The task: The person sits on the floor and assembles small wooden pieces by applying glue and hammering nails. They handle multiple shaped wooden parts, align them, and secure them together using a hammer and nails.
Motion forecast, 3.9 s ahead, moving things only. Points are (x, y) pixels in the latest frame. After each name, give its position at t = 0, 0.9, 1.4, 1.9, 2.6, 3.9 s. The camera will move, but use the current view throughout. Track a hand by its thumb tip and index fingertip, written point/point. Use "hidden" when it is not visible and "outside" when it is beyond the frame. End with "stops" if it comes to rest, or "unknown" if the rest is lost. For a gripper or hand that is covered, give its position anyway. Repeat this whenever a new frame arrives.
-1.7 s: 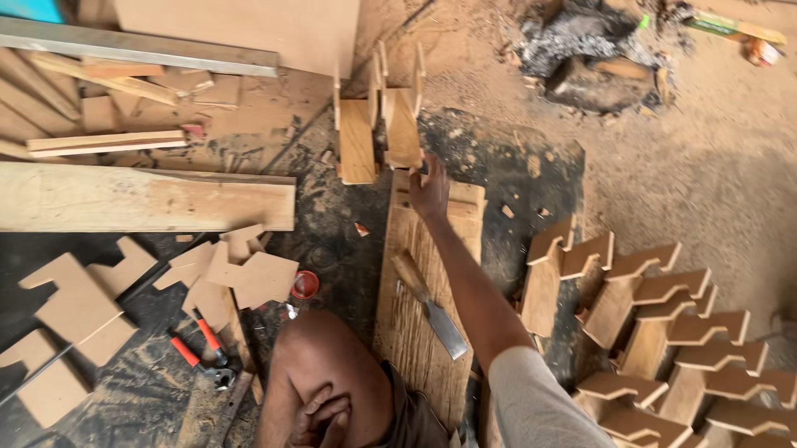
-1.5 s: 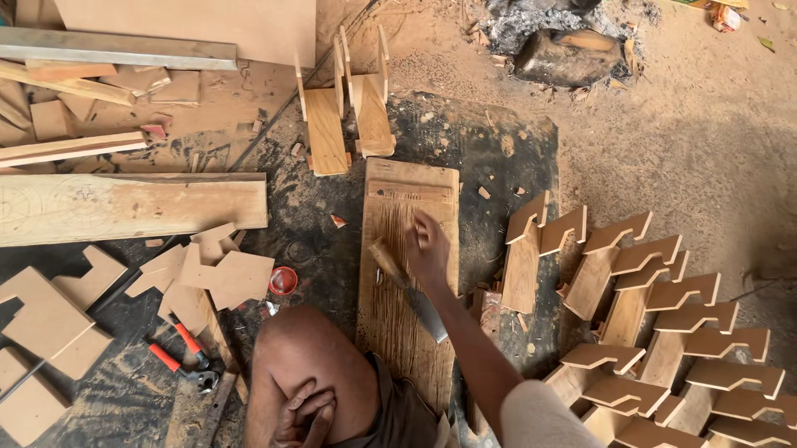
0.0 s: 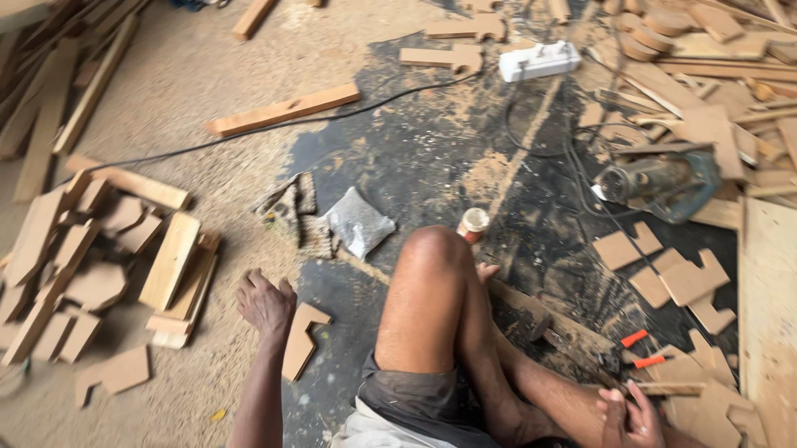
wooden board with small block attached: (169, 260) (169, 260) (171, 255) (224, 233) (476, 313) (558, 384)
left hand: (283, 279)/(255, 268) (218, 282)/(183, 276) (195, 282)/(140, 272) (237, 263)/(242, 263) (449, 386)/(466, 341) (516, 428)/(531, 389)
right hand: (614, 388)/(633, 377) (503, 344)/(519, 328) (496, 337)/(509, 323) (578, 374)/(593, 359) (462, 357)/(525, 292) (579, 424)/(652, 377)

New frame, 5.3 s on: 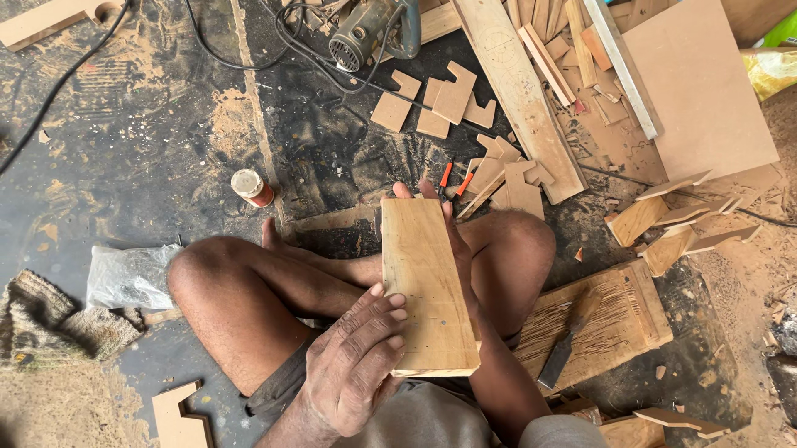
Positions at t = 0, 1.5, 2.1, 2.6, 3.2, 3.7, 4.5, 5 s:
wooden board with small block attached: (426, 286) (344, 172) (331, 172) (339, 171) (340, 169) (341, 169) (346, 173) (359, 172)
left hand: (415, 357)/(396, 338) (322, 202)/(320, 178) (324, 188)/(321, 171) (323, 180)/(315, 161) (332, 183)/(325, 164) (332, 188)/(327, 168) (327, 190)/(323, 170) (331, 201)/(327, 182)
right hand: (449, 206)/(421, 183) (382, 140)/(413, 130) (337, 157)/(342, 127) (248, 198)/(245, 178) (264, 191)/(276, 185) (268, 194)/(274, 183) (251, 211)/(242, 181) (276, 178)/(270, 157)

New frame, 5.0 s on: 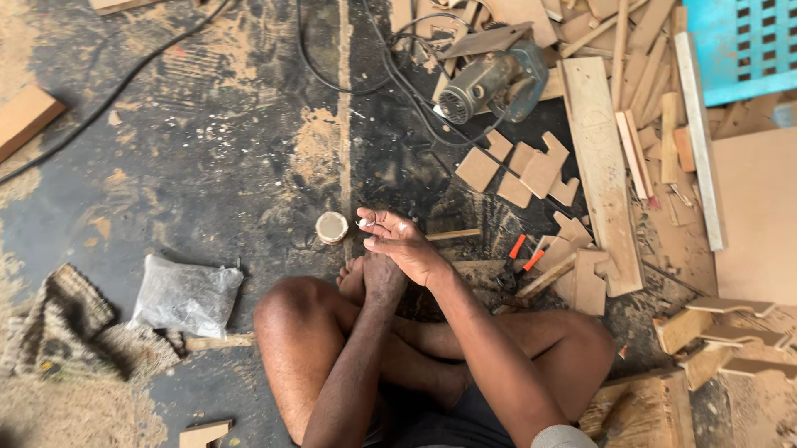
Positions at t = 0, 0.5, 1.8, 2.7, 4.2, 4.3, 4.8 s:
wooden board with small block attached: (436, 236) (429, 240) (423, 240) stops
right hand: (368, 244)/(363, 217) (452, 268)/(462, 239) (445, 264)/(475, 230) (459, 266)/(476, 226) (477, 269)/(509, 239) (480, 276)/(513, 247) (474, 253)/(520, 222)

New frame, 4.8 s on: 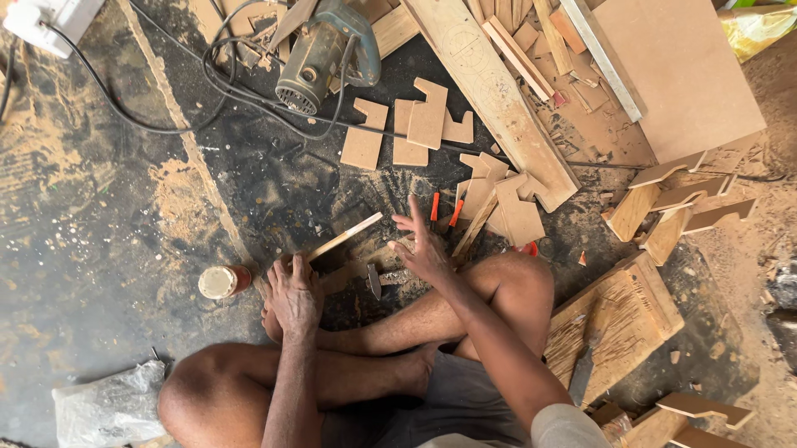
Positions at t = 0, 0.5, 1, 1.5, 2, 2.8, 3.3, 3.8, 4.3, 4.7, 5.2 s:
wooden board with small block attached: (331, 244) (368, 224) (409, 204) (406, 198) (359, 226) (366, 222) (323, 243) stops
notched MDF side panel: (427, 116) (427, 116) (427, 116) (427, 118) (329, 169) (326, 196) (353, 196) stops
left hand: (311, 273)/(300, 253) (343, 244)/(318, 219) (413, 159)/(423, 118) (415, 154)/(423, 112) (336, 214)/(325, 185) (343, 239)/(327, 211) (369, 241)/(355, 213) (368, 243)/(356, 216) (369, 241)/(358, 214) (371, 242)/(359, 214) (368, 246)/(353, 204)
right hand: (384, 236)/(413, 187) (376, 216)/(397, 172) (379, 215)/(402, 172) (376, 216)/(400, 174) (379, 223)/(397, 187) (377, 228)/(397, 190) (377, 230)/(398, 192) (393, 219)/(418, 189) (385, 223)/(413, 190) stops

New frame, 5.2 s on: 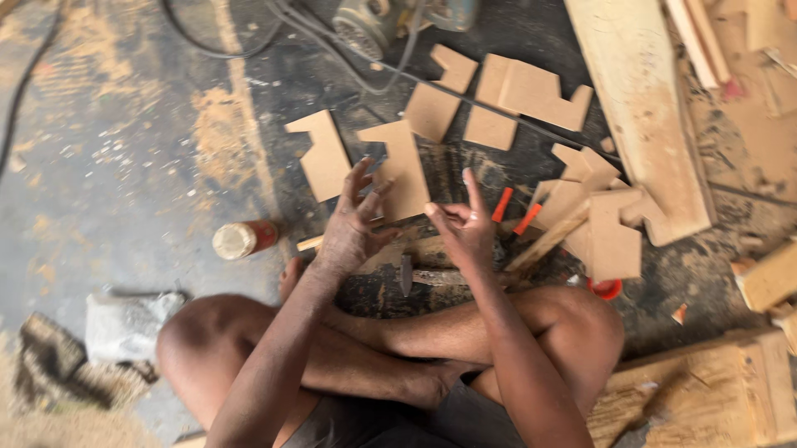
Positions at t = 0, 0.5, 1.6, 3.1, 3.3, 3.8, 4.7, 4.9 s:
notched MDF side panel: (398, 172) (408, 162) (419, 147) (401, 171) (399, 172) (397, 167) stops
left hand: (398, 235)/(391, 182) (144, 270)/(126, 266) (167, 344)/(166, 338) (127, 307)/(120, 297) (296, 257)/(296, 254) (402, 216)/(411, 213) stops
right hand: (432, 209)/(471, 172) (440, 200)/(477, 163) (446, 187)/(482, 153) (436, 208)/(471, 172) (434, 208)/(469, 174) (429, 210)/(465, 175) stops

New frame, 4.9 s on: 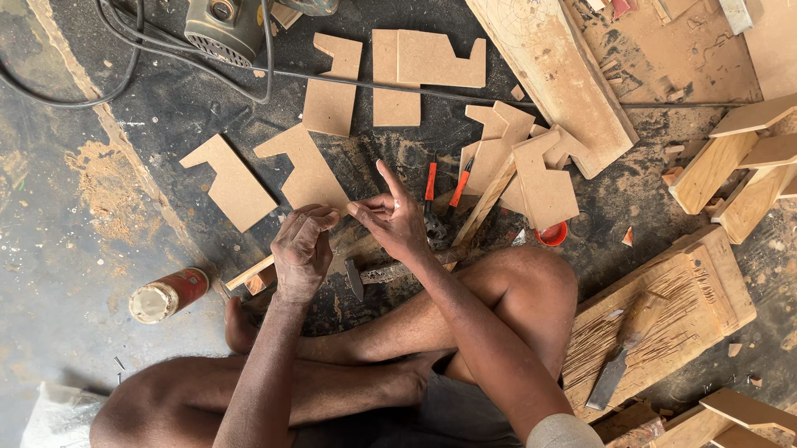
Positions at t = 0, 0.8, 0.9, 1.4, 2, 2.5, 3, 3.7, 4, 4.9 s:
small wooden-handled hammer: (384, 274) (384, 274) (384, 274) (384, 274) (401, 263) (394, 222) (382, 220) stops
left hand: (323, 220)/(332, 218) (326, 224)/(335, 216) (326, 224)/(336, 217) (326, 222)/(336, 212) (333, 224)/(339, 215) (338, 217)/(328, 202) (340, 218)/(329, 200) stops
right hand: (356, 207)/(383, 163) (354, 209)/(381, 164) (354, 208)/(381, 163) (377, 215)/(399, 172) (421, 254)/(411, 222) (408, 242)/(411, 200) (404, 241)/(403, 194) stops

